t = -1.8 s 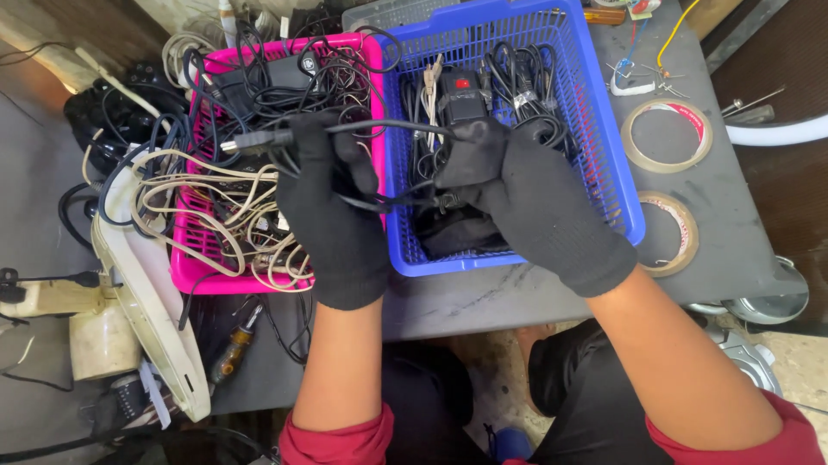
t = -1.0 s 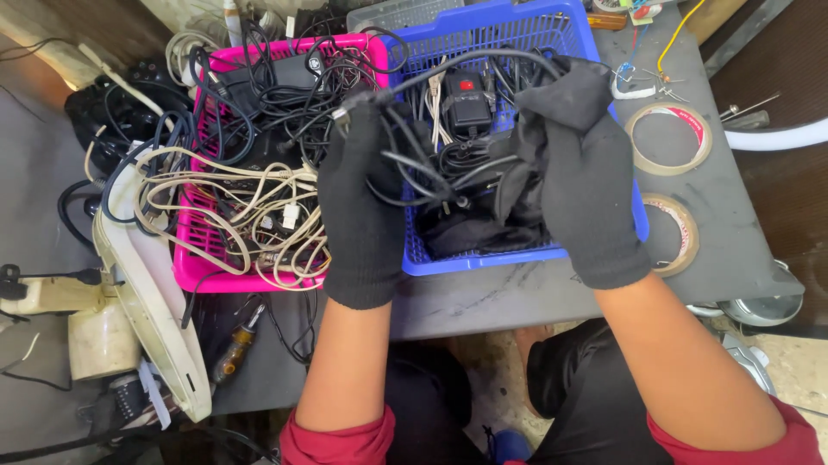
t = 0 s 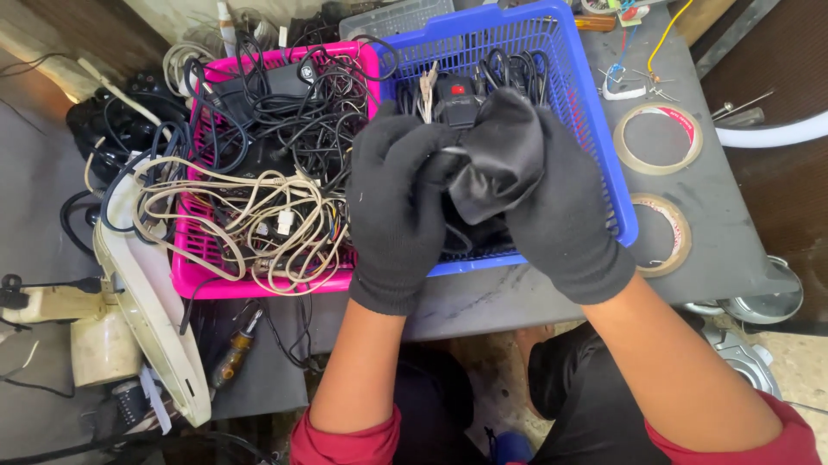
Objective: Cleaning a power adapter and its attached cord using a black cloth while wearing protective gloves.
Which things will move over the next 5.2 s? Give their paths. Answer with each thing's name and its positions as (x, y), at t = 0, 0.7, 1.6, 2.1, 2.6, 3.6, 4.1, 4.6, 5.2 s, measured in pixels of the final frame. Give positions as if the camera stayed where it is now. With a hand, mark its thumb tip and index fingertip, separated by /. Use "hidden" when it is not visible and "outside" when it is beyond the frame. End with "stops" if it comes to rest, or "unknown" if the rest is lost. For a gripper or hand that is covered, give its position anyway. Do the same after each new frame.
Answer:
black power cord: (450, 151) (422, 84) (380, 126) (423, 123) (432, 143) (455, 175) (497, 181) (479, 136) (471, 156)
black cloth: (498, 158) (539, 129) (477, 174) (500, 166) (479, 171) (547, 127) (546, 110) (556, 156) (645, 128)
left hand: (439, 155)/(446, 134) (333, 129)/(341, 112) (280, 141)/(282, 134) (369, 117)/(358, 87) (403, 129)/(413, 114) (433, 176)/(425, 111) (489, 196)/(425, 233) (449, 146)/(417, 203) (494, 165)/(439, 177)
right hand: (477, 160)/(505, 120) (500, 135)/(514, 108) (464, 179)/(461, 151) (490, 152)/(463, 171) (460, 194)/(458, 177) (500, 136)/(541, 126) (505, 118)/(565, 69) (599, 164)/(575, 121) (745, 50)/(702, 41)

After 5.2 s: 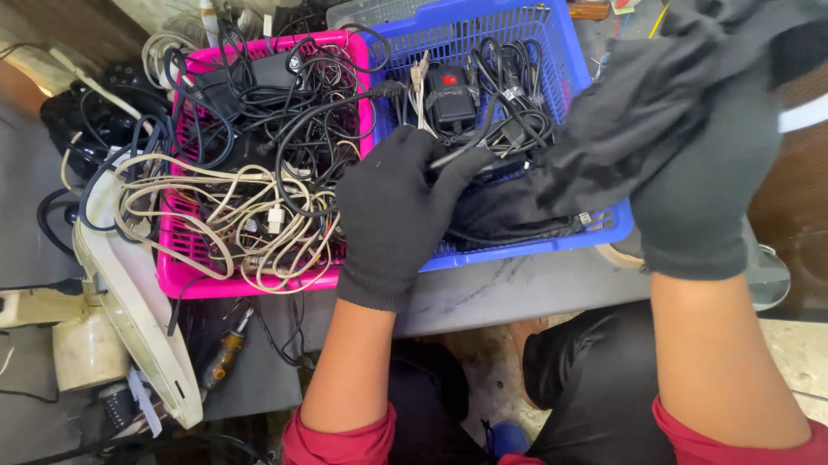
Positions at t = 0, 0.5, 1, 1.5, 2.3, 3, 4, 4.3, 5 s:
black power cord: (463, 147) (385, 91) (434, 92) (387, 104) (404, 112) (437, 134) (425, 126) (428, 154) (430, 157)
black cloth: (640, 116) (459, 157) (526, 124) (492, 135) (491, 144) (490, 151) (482, 140) (538, 109) (509, 97)
left hand: (487, 156)/(431, 169) (436, 185)/(423, 194) (369, 127)/(401, 157) (446, 185)/(469, 124) (340, 138)/(368, 179) (438, 142)/(444, 122) (409, 136)/(425, 96) (403, 117)/(409, 104) (482, 158)/(442, 98)
right hand: (741, 35)/(698, 26) (444, 179)/(469, 163) (501, 167)/(475, 146) (494, 160)/(476, 135) (503, 133)/(496, 104) (488, 141)/(499, 98) (482, 143)/(478, 121) (561, 98)/(572, 90) (611, 56)/(521, 36)

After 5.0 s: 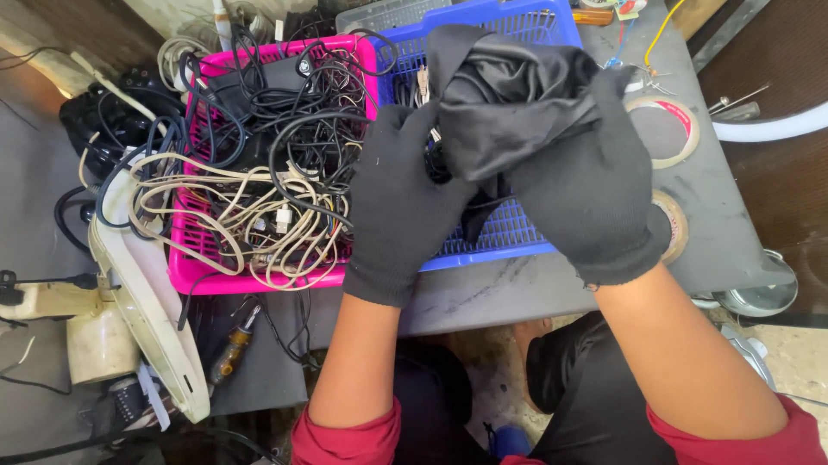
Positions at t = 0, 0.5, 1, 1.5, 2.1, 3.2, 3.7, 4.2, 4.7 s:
black power cord: (433, 161) (404, 166) (330, 115) (329, 115) (361, 117) (369, 121) (418, 123) (433, 120) (444, 135)
black cloth: (511, 103) (472, 120) (459, 128) (450, 128) (466, 126) (467, 127) (504, 79) (483, 134) (476, 134)
left hand: (484, 163)/(445, 104) (429, 141)/(423, 119) (419, 135)/(412, 120) (407, 129)/(397, 121) (472, 174)/(449, 129) (427, 159)/(441, 140) (415, 135)/(425, 121) (426, 140)/(437, 116) (443, 152)/(451, 124)
right hand: (611, 64)/(522, 45) (488, 139)/(456, 91) (476, 158)/(475, 148) (477, 153)/(477, 143) (453, 164)/(460, 103) (484, 159)/(473, 135) (531, 116)/(545, 58) (472, 163)/(461, 130) (493, 165)/(465, 105)

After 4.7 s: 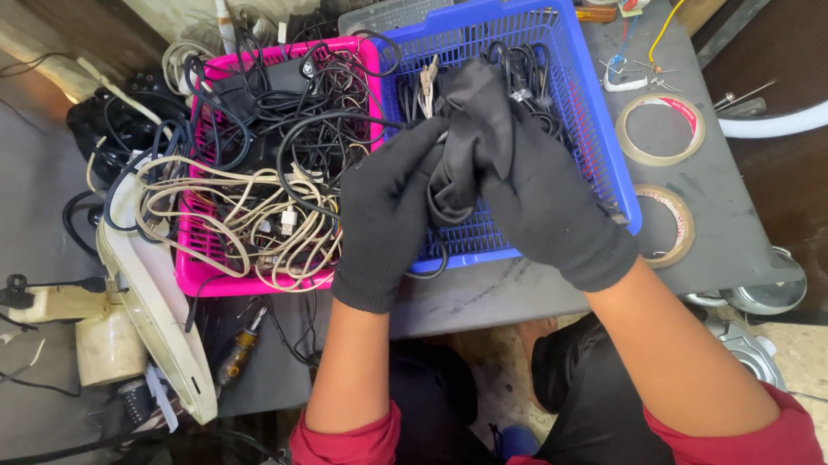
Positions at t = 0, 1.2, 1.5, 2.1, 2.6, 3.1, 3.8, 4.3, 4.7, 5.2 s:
black cloth: (472, 136) (498, 135) (477, 144) (511, 114) (482, 133) (487, 120) (481, 132) (481, 135) (498, 134) (475, 139)
left hand: (439, 154)/(447, 125) (435, 155)/(449, 125) (416, 149)/(428, 125) (434, 155)/(446, 132) (436, 159)/(450, 133) (435, 156)/(448, 129) (438, 155)/(451, 131) (437, 158)/(454, 144) (428, 146)/(440, 126) (430, 160)/(440, 135)
right hand: (489, 166)/(460, 107) (469, 136)/(454, 114) (466, 162)/(453, 99) (499, 125)/(517, 55) (467, 147)/(469, 102) (473, 144)/(490, 84) (473, 145)/(466, 93) (488, 147)/(476, 85) (498, 139)/(478, 84) (491, 147)/(466, 91)

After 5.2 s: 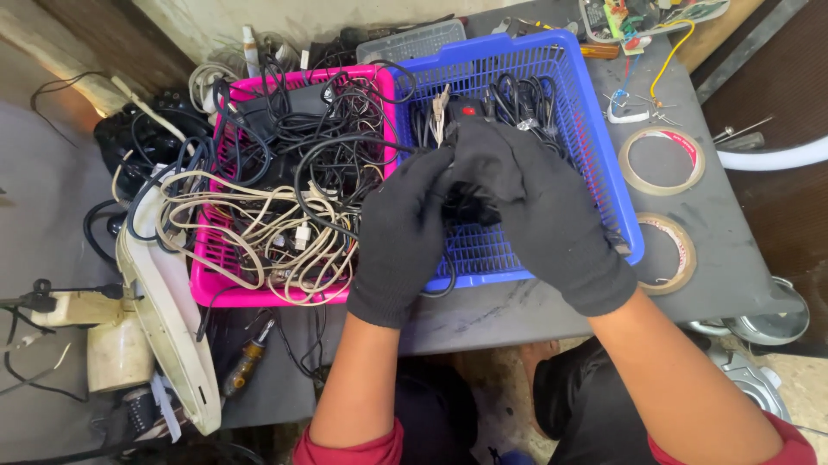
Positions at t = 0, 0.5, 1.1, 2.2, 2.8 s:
black power cord: (450, 165) (441, 160) (393, 148) (411, 148) (431, 146)
black cloth: (485, 161) (479, 155) (471, 176) (481, 165) (480, 173)
left hand: (443, 180)/(452, 158) (445, 172)/(449, 167) (430, 191)/(448, 161) (447, 171)/(454, 156) (414, 150)/(437, 145)
right hand: (500, 170)/(478, 118) (487, 170)/(475, 135) (473, 181)/(445, 137) (460, 170)/(469, 117) (445, 185)/(466, 122)

